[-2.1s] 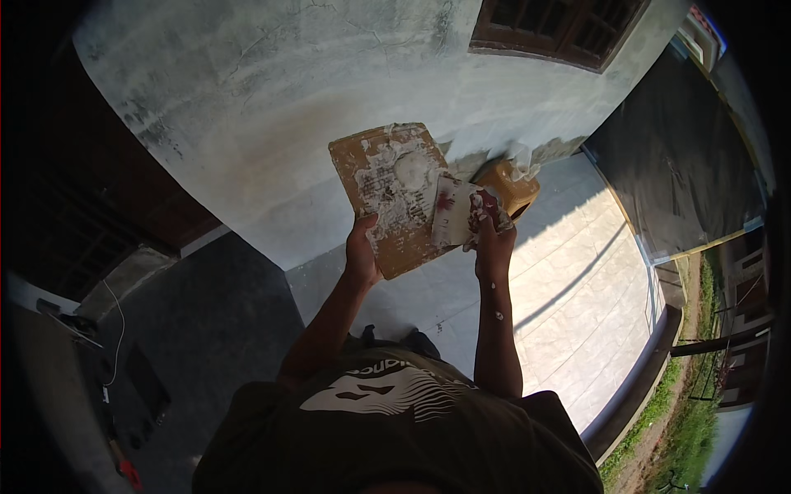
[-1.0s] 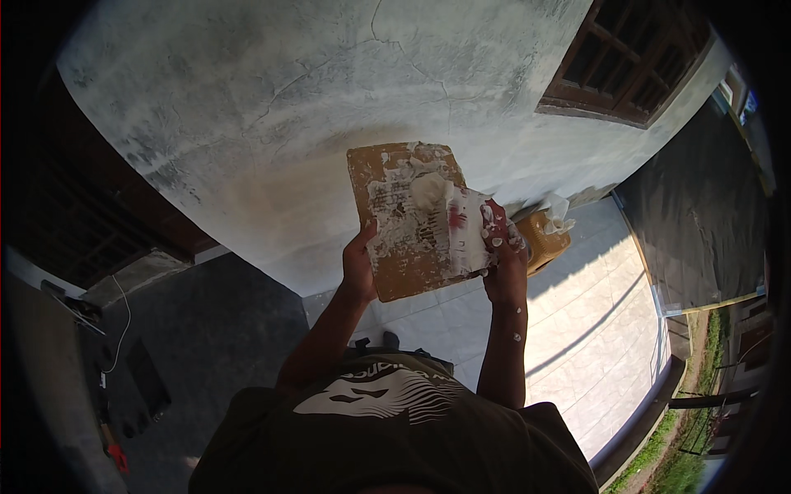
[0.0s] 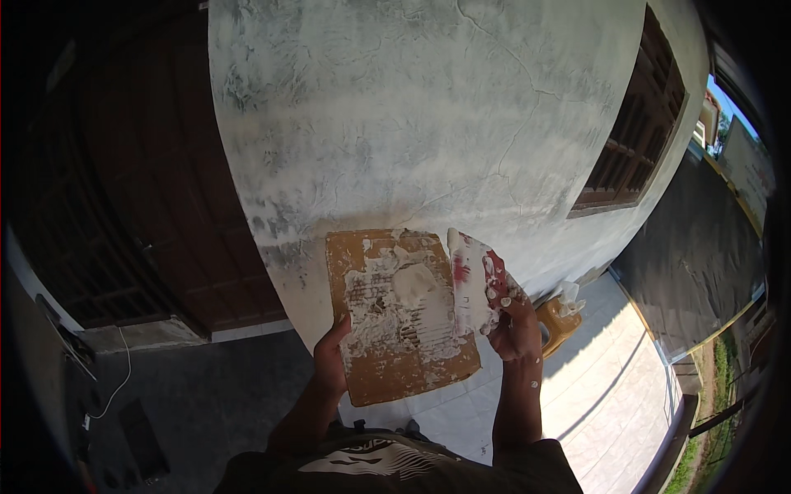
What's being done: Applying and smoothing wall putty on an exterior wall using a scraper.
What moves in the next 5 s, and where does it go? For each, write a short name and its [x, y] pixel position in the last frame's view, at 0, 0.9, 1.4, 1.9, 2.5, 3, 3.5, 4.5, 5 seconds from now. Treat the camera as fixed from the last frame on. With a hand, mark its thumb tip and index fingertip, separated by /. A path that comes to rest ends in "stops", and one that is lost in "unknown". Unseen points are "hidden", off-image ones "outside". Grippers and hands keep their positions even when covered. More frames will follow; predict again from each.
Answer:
putty-smeared cardboard sheet: [395, 315] [213, 273] [206, 301] [220, 304] [217, 297] [210, 280] [242, 251] [258, 266] [257, 269]
red-handled putty scraper: [477, 282] [376, 123] outside outside outside hidden outside [260, 0] outside
left hand: [343, 320]/[361, 302] [136, 273]/[167, 241] [137, 294]/[160, 265] [145, 297]/[169, 268] [143, 292]/[166, 261] [134, 282]/[160, 249] [157, 262]/[185, 225] [200, 266]/[222, 247] unknown
right hand: [497, 298]/[487, 267] [425, 143]/[395, 107] outside outside [248, 6]/outside unknown

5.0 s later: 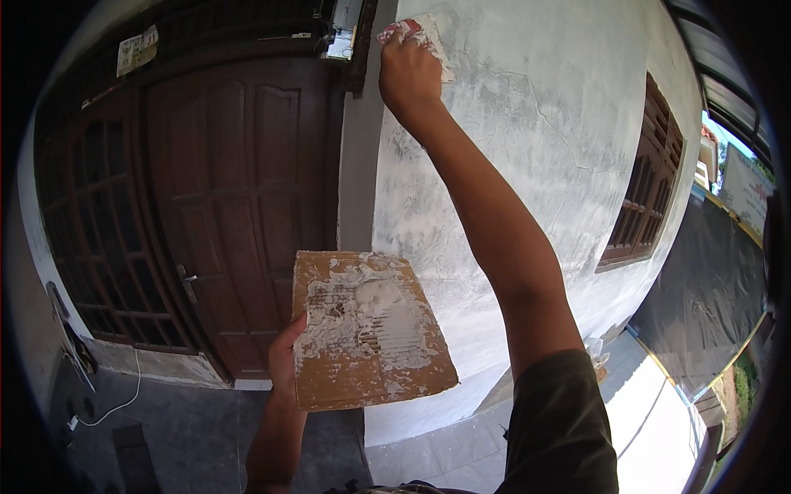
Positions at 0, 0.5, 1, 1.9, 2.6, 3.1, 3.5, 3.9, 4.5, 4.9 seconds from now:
putty-smeared cardboard sheet: [370, 326] [365, 329] [356, 328] [340, 327] [344, 331] [344, 345] stops
red-handled putty scraper: [418, 40] [424, 19] [396, 52] [362, 62] [401, 40] [389, 44] [415, 35] [406, 61] [421, 33] [416, 59]
right hand: [398, 58]/[405, 45] [413, 58]/[413, 22] [372, 80]/[376, 64] [365, 89]/[365, 58] [375, 60]/[383, 40] [391, 89]/[391, 45] [414, 65]/[414, 33] [401, 95]/[396, 62] [429, 64]/[413, 30] [419, 88]/[404, 56]

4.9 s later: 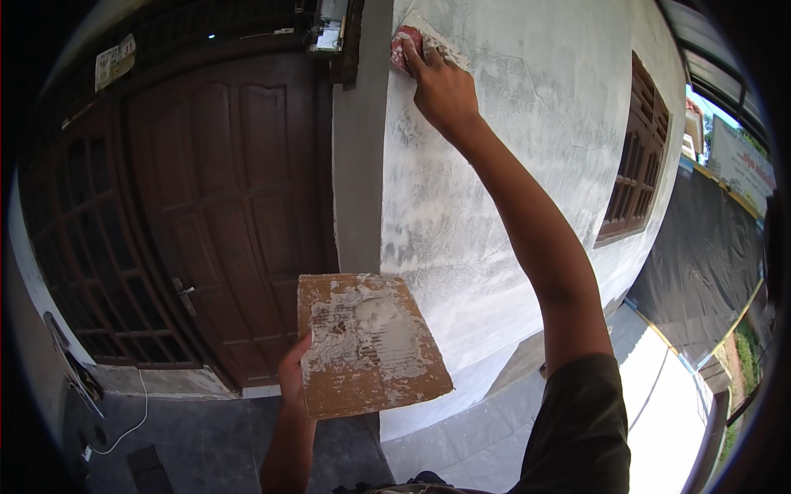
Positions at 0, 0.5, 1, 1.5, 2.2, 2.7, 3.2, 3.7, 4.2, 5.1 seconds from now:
red-handled putty scraper: [423, 47] [425, 18] [416, 52] [420, 17] [392, 84] [427, 35] [422, 67] [432, 29] [431, 55] [415, 233]
right hand: [426, 77]/[411, 43] [432, 54]/[417, 20] [413, 85]/[404, 51] [424, 48]/[412, 16] [407, 113]/[396, 77] [427, 61]/[419, 33] [418, 101]/[412, 71] [451, 57]/[423, 21] [441, 83]/[417, 53] [452, 244]/[437, 226]

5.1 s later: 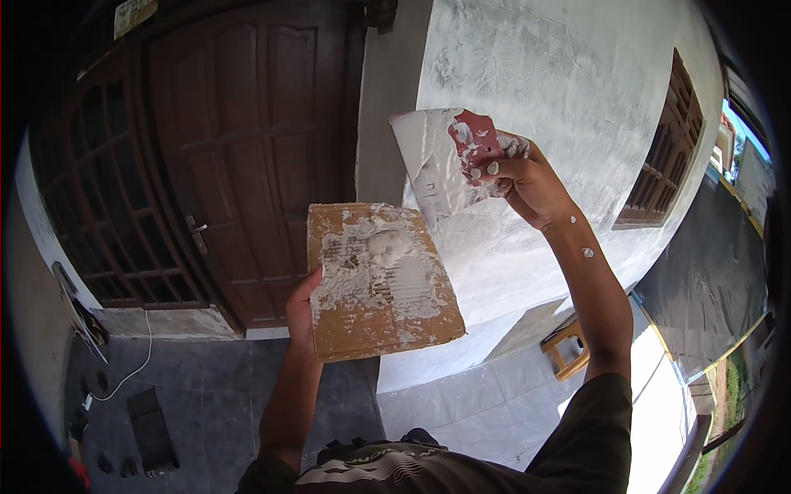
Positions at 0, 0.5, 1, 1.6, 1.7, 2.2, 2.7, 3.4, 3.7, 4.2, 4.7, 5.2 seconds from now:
putty-smeared cardboard sheet: [378, 279] [374, 290] [385, 283] [398, 275] [398, 285] [391, 287] [396, 290] [393, 283] [390, 283] [385, 284] [389, 279] [393, 273]
red-handled putty scraper: [447, 157] [442, 256] [448, 277] [469, 235] [482, 220] [503, 67] [470, 55] [448, 33] [448, 54] [412, 102] [436, 4] [422, 34]
left hand: [316, 269]/[342, 255] [321, 287]/[345, 273] unknown
right hand: [483, 172]/[470, 153] [464, 250]/[454, 237] [466, 265]/[455, 257] [493, 232]/[476, 220] [507, 217]/[489, 203] [521, 86]/[520, 63] [472, 105]/[449, 65] [455, 70]/[436, 36] [451, 94]/[434, 63] [440, 147]/[403, 108] [434, 44]/[424, 6] [406, 72]/[406, 58]

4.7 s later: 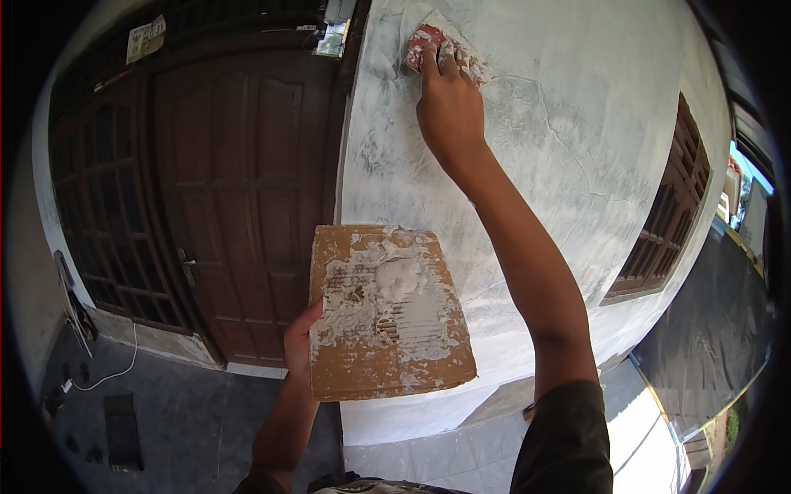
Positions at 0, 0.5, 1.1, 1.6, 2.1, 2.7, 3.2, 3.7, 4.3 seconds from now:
putty-smeared cardboard sheet: [384, 311] [388, 306] [396, 304] [395, 307] [396, 308] [398, 296] [389, 302] [392, 302] [395, 302]
red-handled putty scraper: [444, 47] [429, 76] [479, 27] [457, 36] outside [477, 36] [490, 13] [485, 29] [485, 52]
right hand: [439, 86]/[433, 49] [410, 112]/[412, 99] [476, 60]/[483, 26] [440, 68]/[444, 35] [497, 36]/[504, 5] [466, 66]/[469, 35] [496, 53]/[499, 18] [481, 58]/[476, 27] [485, 94]/[483, 49]

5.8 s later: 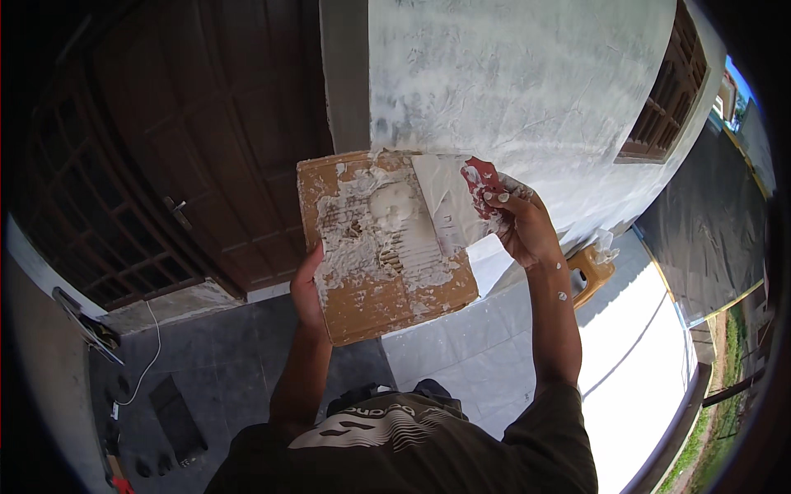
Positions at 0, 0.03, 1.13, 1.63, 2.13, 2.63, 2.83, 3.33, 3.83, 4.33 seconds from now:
putty-smeared cardboard sheet: [382, 243] [380, 242] [386, 259] [378, 257] [401, 248] [444, 262] [411, 190] [367, 309] [373, 389] hidden
red-handled putty scraper: [457, 200] [456, 202] [462, 237] [461, 245] [487, 180] [617, 8] hidden hidden outside hidden
left hand: [313, 249]/[339, 229] [313, 247]/[338, 227] [318, 256]/[347, 236] [313, 257]/[341, 238] [324, 251]/[350, 230] [329, 261]/[366, 226] [288, 181]/[333, 153] [201, 291]/[260, 242] [211, 369]/[265, 340] unknown
right hand: [491, 198]/[476, 179] [490, 198]/[476, 180] [490, 231]/[471, 214] [483, 236]/[469, 217] [517, 189]/[494, 157] [645, 40]/[630, 13] unknown

